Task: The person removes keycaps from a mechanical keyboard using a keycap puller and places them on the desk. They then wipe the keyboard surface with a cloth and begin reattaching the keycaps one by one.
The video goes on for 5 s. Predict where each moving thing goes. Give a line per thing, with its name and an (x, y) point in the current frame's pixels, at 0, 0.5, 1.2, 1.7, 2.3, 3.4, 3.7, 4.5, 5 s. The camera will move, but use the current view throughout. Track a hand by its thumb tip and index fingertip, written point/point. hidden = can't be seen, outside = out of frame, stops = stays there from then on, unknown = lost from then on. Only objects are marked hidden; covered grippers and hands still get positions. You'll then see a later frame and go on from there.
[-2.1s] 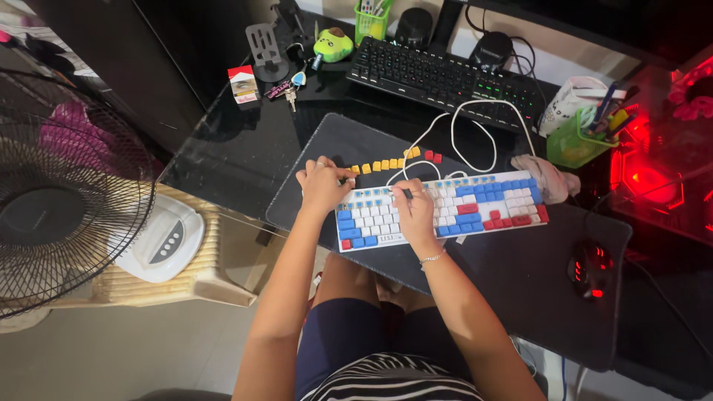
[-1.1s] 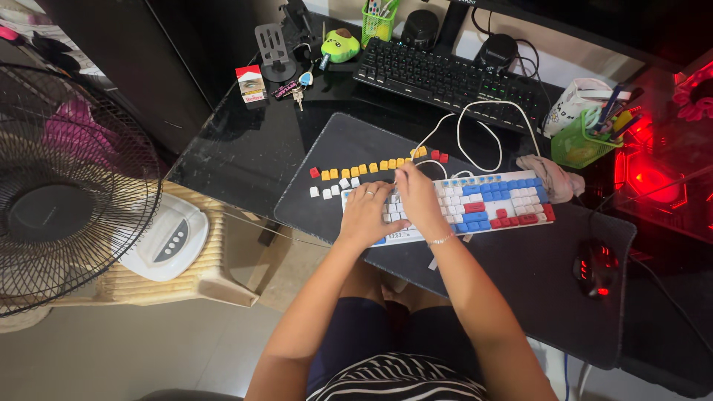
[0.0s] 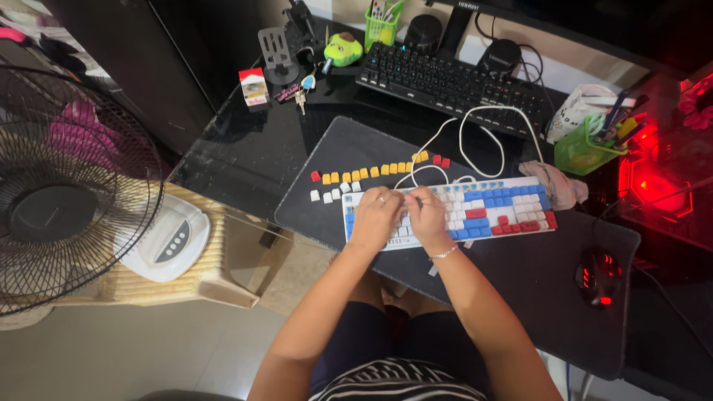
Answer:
wire keycap puller: (414, 199) (410, 198) (440, 181) (426, 185) (405, 162) (425, 198) (422, 196) (433, 191) (433, 190)
white keycap: hidden (401, 200) (379, 177) stops
white keycap: hidden hidden hidden hidden hidden (410, 201) (408, 201) (380, 180) (375, 181)
left hand: (402, 208)/(400, 199) (398, 207)/(398, 186) (374, 185)/(374, 177) (376, 185)/(373, 174) (399, 218)/(392, 186) (408, 209)/(407, 199) (408, 208)/(407, 193) (380, 182)/(381, 177) (366, 186)/(369, 176)
right hand: (407, 195)/(410, 195) (404, 194)/(405, 194) (432, 174)/(428, 180) (418, 180)/(417, 183) (396, 172)/(400, 170) (417, 191)/(419, 193) (414, 189)/(415, 193) (423, 183)/(423, 188) (423, 184)/(423, 187)

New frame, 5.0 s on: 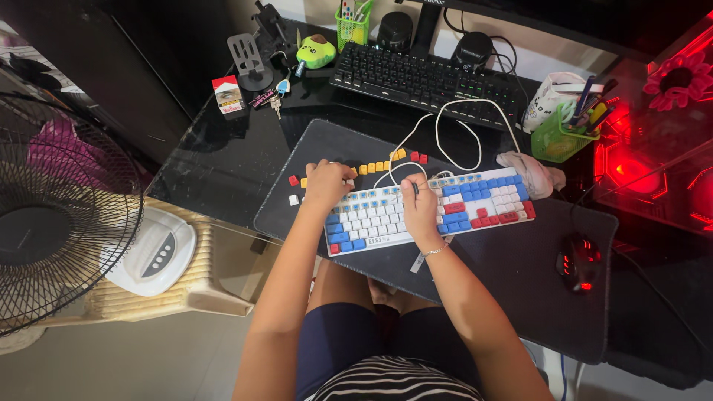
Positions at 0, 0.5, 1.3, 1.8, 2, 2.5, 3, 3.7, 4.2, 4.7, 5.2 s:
wire keycap puller: (414, 187) (417, 186) (395, 180) (410, 198) (412, 195) (418, 190) (418, 189) (419, 186) (408, 169) (406, 190) (419, 199)
white keycap: hidden hidden hidden hidden (397, 196) (368, 179) (359, 182) stops
left hand: (349, 187)/(352, 177) (396, 217)/(394, 193) (395, 213)/(388, 198) (398, 206)/(393, 201) (397, 205)/(396, 194) (371, 185)/(371, 172) (359, 183)/(361, 179) (409, 220)/(404, 183) (409, 219)/(399, 183) (403, 213)/(398, 190) (404, 209)/(403, 196)
right hand: (404, 182)/(405, 185) (410, 179)/(409, 182) (387, 186)/(394, 185) (402, 193)/(405, 194) (403, 190)/(406, 191) (408, 183)/(410, 184) (408, 182)/(409, 184) (411, 179)/(412, 182) (397, 171)/(401, 172) (399, 188)/(405, 189) (411, 193)/(413, 194)

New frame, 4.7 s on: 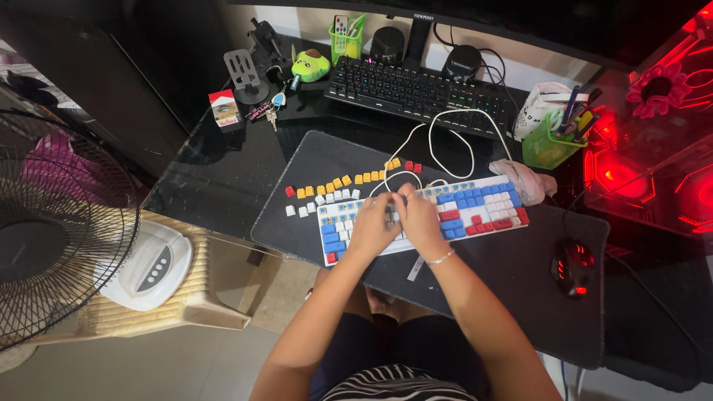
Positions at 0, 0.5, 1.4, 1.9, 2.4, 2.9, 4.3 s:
wire keycap puller: (401, 197) (414, 206) (433, 192) (430, 190) (430, 190) (424, 192) (430, 199)
white keycap: hidden (402, 208) (372, 187) (368, 189) (364, 191) stops
left hand: (399, 220)/(393, 197) (399, 215)/(399, 203) (373, 194)/(374, 182) (358, 191)/(362, 185) (372, 195)/(376, 180) (407, 227)/(402, 195) (408, 215)/(403, 195)
right hand: (394, 195)/(400, 196) (406, 199)/(408, 201) (424, 186)/(423, 191) (419, 185)/(420, 189) (420, 185)/(420, 190) (415, 185)/(416, 188) (421, 194)/(422, 194)

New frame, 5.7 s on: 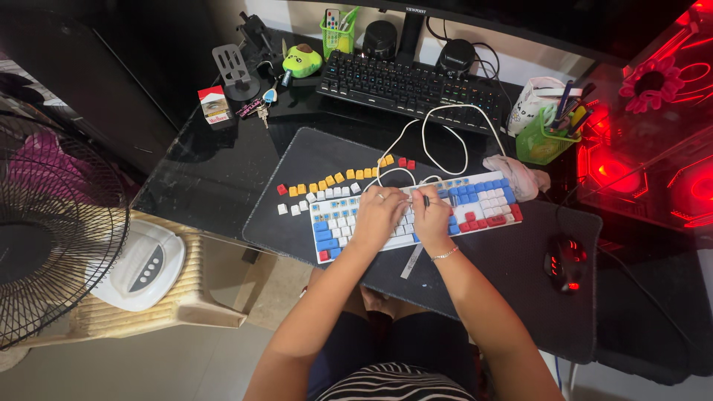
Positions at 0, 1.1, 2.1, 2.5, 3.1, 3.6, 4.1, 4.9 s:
wire keycap puller: (423, 199) (404, 189) (420, 191) (423, 188) (426, 185) (430, 188) (432, 184) (415, 194)
white keycap: hidden hidden (401, 196) (395, 197) (364, 179) stops
left hand: (406, 206)/(405, 199) (387, 205)/(391, 193) (403, 204)/(402, 191) (395, 205)/(397, 183) (363, 185)/(362, 175) (363, 182)/(360, 166) (416, 226)/(399, 183) (407, 214)/(403, 194)
right hand: (415, 191)/(417, 194) (394, 186)/(402, 187) (407, 196)/(411, 189) (414, 188)/(417, 184) (415, 187)/(418, 184) (419, 184)/(419, 185) (421, 181)/(422, 183) (407, 192)/(412, 192)

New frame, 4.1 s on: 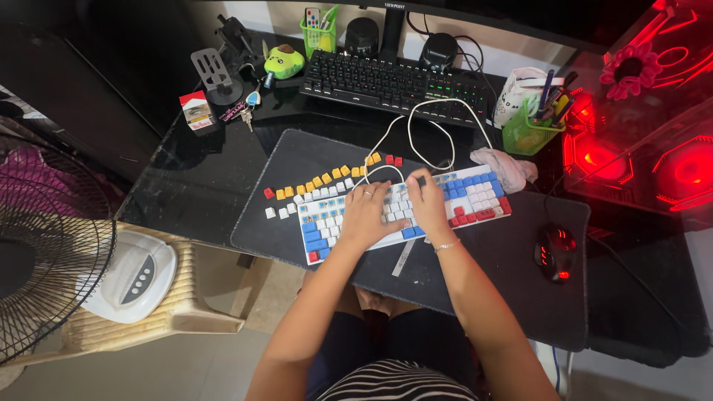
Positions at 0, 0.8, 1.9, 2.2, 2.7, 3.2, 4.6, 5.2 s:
white, blue and red mechanical keyboard: (404, 214) (404, 214) (405, 217) (404, 225) stops
wire keycap puller: (421, 182) (405, 193) (423, 194) (426, 207) (425, 189) hidden (427, 166) (408, 200)
white keycap: hidden hidden (398, 202) (395, 215) (367, 200) (357, 195) (354, 176) (354, 176)
yellow keycap: (375, 157) (375, 157) (375, 157) (375, 157) (375, 157) (383, 157) (400, 160) (400, 160)
red keycap: (389, 159) (389, 159) (389, 159) (389, 159) (389, 159) (390, 160) (408, 165) (408, 165)
left hand: (407, 226)/(387, 183) (398, 213)/(392, 193) (403, 208)/(398, 197) (404, 224)/(398, 213) (377, 206)/(368, 200) (365, 199)/(357, 191) (414, 228)/(398, 190) (410, 225)/(401, 206)
right hand: (410, 180)/(411, 181) (396, 192)/(402, 191) (414, 191)/(414, 195) (417, 205)/(416, 209) (414, 185)/(416, 183) (370, 180)/(366, 171) (412, 177)/(416, 177) (406, 200)/(410, 199)

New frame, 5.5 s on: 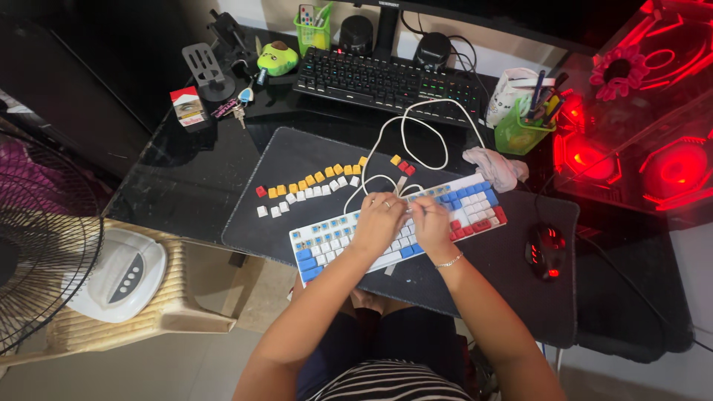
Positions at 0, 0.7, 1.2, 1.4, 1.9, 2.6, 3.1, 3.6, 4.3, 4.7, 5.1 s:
wire keycap puller: (417, 209) (433, 200) hidden hidden hidden (418, 169) (417, 199) (439, 207) (439, 185) (442, 188) (449, 179)
white keycap: (407, 212) (402, 207) (364, 172) (359, 171) (359, 175) stops
blue keycap: hidden hidden hidden hidden hidden hidden hidden (427, 205) (377, 168) (371, 171) (372, 172)
left hand: (408, 216)/(405, 207) (403, 212)/(403, 196) (368, 174)/(367, 164) (361, 175)/(362, 167) (360, 181)/(363, 175) (416, 232)/(403, 193) (410, 218)/(406, 204) (421, 213)/(420, 199) (377, 170)/(380, 163) (369, 172)/(371, 166) (422, 222)/(420, 183)
right hand: (414, 203)/(414, 204) (432, 191)/(431, 192) (387, 167)/(380, 152) (370, 165)/(361, 152) (387, 160)/(379, 150) (407, 181)/(408, 183) (416, 199)/(418, 199) (437, 200)/(432, 201) (437, 177)/(432, 179) (442, 181)/(436, 188) (436, 181)/(434, 187)

